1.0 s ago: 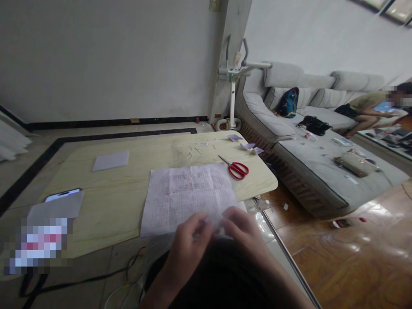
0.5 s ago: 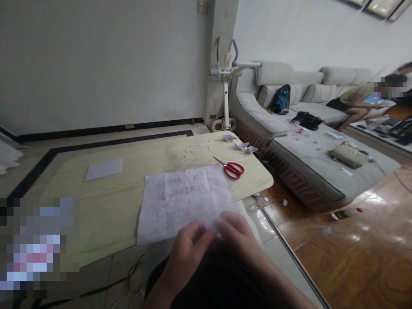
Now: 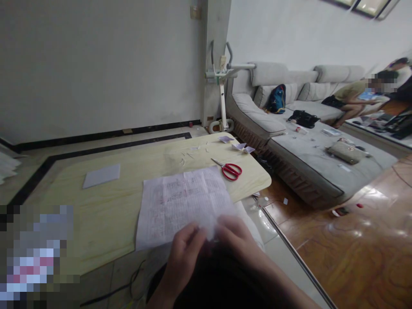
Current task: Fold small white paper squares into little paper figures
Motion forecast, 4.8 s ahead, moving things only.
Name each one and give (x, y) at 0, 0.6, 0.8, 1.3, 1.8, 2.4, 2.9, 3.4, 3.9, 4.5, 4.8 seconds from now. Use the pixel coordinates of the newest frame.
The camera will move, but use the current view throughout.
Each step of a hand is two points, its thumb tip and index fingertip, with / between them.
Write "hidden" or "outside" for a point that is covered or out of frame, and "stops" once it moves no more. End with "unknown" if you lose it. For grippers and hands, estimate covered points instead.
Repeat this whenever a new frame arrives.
left hand: (206, 228)/(205, 243) (208, 228)/(205, 245) (207, 228)/(204, 246) (206, 230)/(205, 252) (205, 228)/(206, 220) (205, 225)/(206, 235) (213, 235)/(212, 229) (205, 232)/(211, 237) (203, 232)/(208, 232) (209, 232)/(213, 236) (208, 232)/(210, 247)
right hand: (214, 226)/(217, 241) (215, 228)/(223, 243) (216, 227)/(224, 240) (213, 230)/(223, 240) (213, 228)/(222, 238) (212, 241)/(208, 234) (217, 226)/(219, 234) (216, 231)/(218, 234) (217, 229)/(217, 223) (216, 227)/(215, 234) (215, 227)/(216, 237)

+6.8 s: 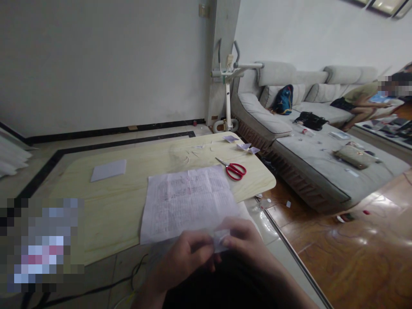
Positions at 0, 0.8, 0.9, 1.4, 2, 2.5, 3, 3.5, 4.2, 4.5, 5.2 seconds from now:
small white folded paper: (220, 239) (218, 236) (217, 236) (218, 235) (218, 230) (217, 232) (216, 232) (215, 231) (215, 229) (217, 229) (219, 231)
left hand: (214, 246)/(219, 261) (214, 244)/(219, 262) (213, 246)/(219, 262) (212, 247)/(214, 260) (219, 234)/(216, 258) (221, 239)/(219, 252) (220, 234)/(216, 255) (219, 235)/(216, 253) (220, 232)/(218, 247) (214, 227)/(214, 243) (214, 228)/(216, 240)
right hand: (221, 241)/(216, 239) (218, 237)/(213, 230) (218, 237)/(212, 232) (216, 233)/(221, 241) (216, 229)/(223, 236) (219, 228)/(217, 232) (221, 227)/(220, 235) (220, 228)/(218, 233) (219, 224)/(221, 231) (217, 221)/(218, 227) (217, 222)/(219, 229)

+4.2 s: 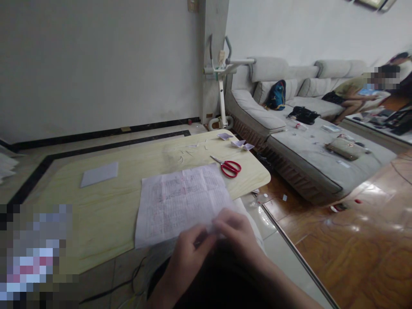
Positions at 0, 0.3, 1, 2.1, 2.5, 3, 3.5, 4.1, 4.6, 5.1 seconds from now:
left hand: (216, 231)/(214, 245) (209, 227)/(210, 242) (210, 227)/(212, 238) (208, 227)/(206, 246) (206, 227)/(205, 243) (203, 226)/(206, 222) (209, 233)/(213, 221) (212, 228)/(217, 224) (212, 226)/(215, 228) (212, 226)/(216, 228)
right hand: (213, 223)/(216, 230) (212, 220)/(213, 226) (212, 221)/(214, 228) (211, 223)/(218, 238) (210, 228)/(215, 240) (211, 227)/(213, 233) (214, 229)/(212, 236) (215, 226)/(216, 229) (216, 224)/(218, 231) (214, 225)/(216, 228)

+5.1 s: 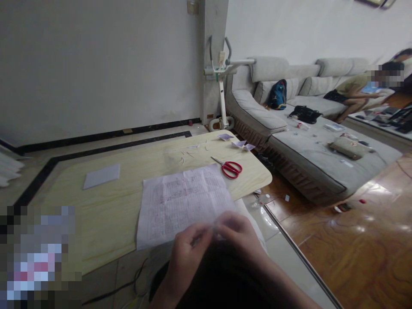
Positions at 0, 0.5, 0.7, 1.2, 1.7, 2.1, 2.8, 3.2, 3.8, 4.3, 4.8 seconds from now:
left hand: (213, 228)/(217, 229) (211, 226)/(214, 229) (209, 226)/(214, 230) (208, 224)/(213, 228) (208, 225)/(214, 236) (207, 225)/(213, 233) (208, 223)/(212, 229) (211, 226)/(214, 238) (214, 229)/(217, 232) (207, 226)/(211, 238) (212, 227)/(214, 243)
right hand: (215, 227)/(216, 229) (214, 226)/(215, 227) (213, 225)/(214, 230) (212, 227)/(214, 231) (212, 229)/(216, 233) (214, 226)/(217, 233) (210, 229)/(214, 236) (214, 226)/(213, 226) (217, 223)/(220, 227) (216, 225)/(219, 232) (219, 224)/(226, 234)

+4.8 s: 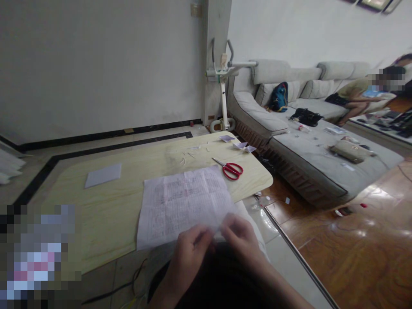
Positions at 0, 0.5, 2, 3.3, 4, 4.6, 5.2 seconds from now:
left hand: (213, 229)/(214, 244) (216, 238)/(213, 255) (212, 236)/(211, 260) (206, 233)/(211, 233) (209, 236)/(210, 229) (209, 235)/(212, 228) (209, 230)/(212, 228)
right hand: (220, 225)/(226, 236) (218, 234)/(225, 249) (222, 238)/(224, 256) (225, 233)/(220, 226) (222, 230)/(218, 227) (221, 233)/(215, 222) (218, 234)/(219, 228)

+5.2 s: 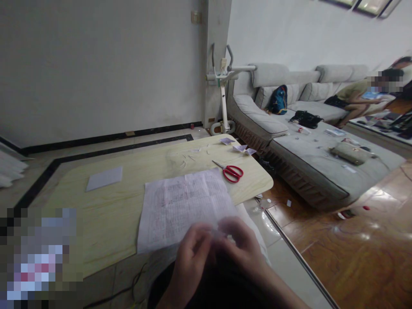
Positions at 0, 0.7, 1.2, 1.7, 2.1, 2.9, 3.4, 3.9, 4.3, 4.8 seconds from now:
small white folded paper: (217, 234) (216, 237) (217, 235) (215, 235) (216, 229) (213, 226) (215, 234) stops
left hand: (210, 234)/(213, 231) (217, 246)/(219, 237) (218, 242)/(221, 234) (216, 242)/(218, 234) (209, 234)/(213, 224) (208, 233)/(213, 222) (210, 230)/(213, 224) (214, 232)/(214, 250) (216, 230)/(214, 249) (210, 235)/(212, 232)
right hand: (218, 237)/(219, 231) (220, 238)/(216, 233) (220, 236)/(217, 225) (222, 240)/(216, 230) (224, 234)/(220, 227) (217, 232)/(219, 233) (222, 234)/(224, 239) (224, 230)/(223, 229) (228, 230)/(228, 235) (227, 235)/(224, 235)

